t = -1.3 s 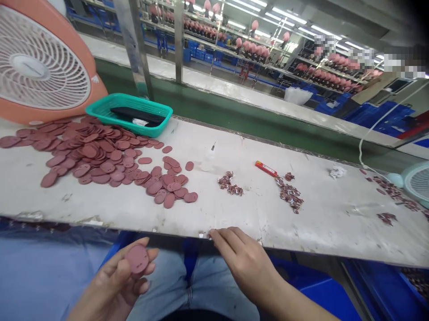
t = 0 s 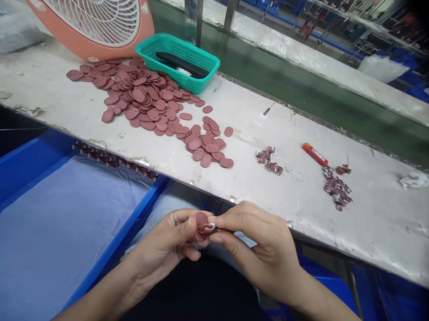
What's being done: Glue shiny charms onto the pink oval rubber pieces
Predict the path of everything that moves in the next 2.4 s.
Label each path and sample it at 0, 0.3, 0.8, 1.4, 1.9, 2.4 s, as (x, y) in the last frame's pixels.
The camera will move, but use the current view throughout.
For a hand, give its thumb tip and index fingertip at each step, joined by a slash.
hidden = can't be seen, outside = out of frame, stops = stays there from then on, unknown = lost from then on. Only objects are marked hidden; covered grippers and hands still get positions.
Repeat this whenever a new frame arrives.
pink oval rubber piece: (201, 223) (200, 224) (198, 232) (193, 238) (188, 228) (178, 280)
small shiny charm: (210, 228) (208, 230) (203, 249) (196, 261) (195, 237) (184, 306)
left hand: (198, 218)/(207, 229) (199, 217)/(205, 230) (198, 234)/(204, 230) (193, 244)/(202, 244) (189, 223)/(197, 233) (174, 319)/(192, 266)
right hand: (215, 234)/(210, 226) (214, 235)/(207, 230) (211, 250)/(202, 246) (207, 264)/(195, 255) (203, 241)/(194, 233) (197, 311)/(177, 285)

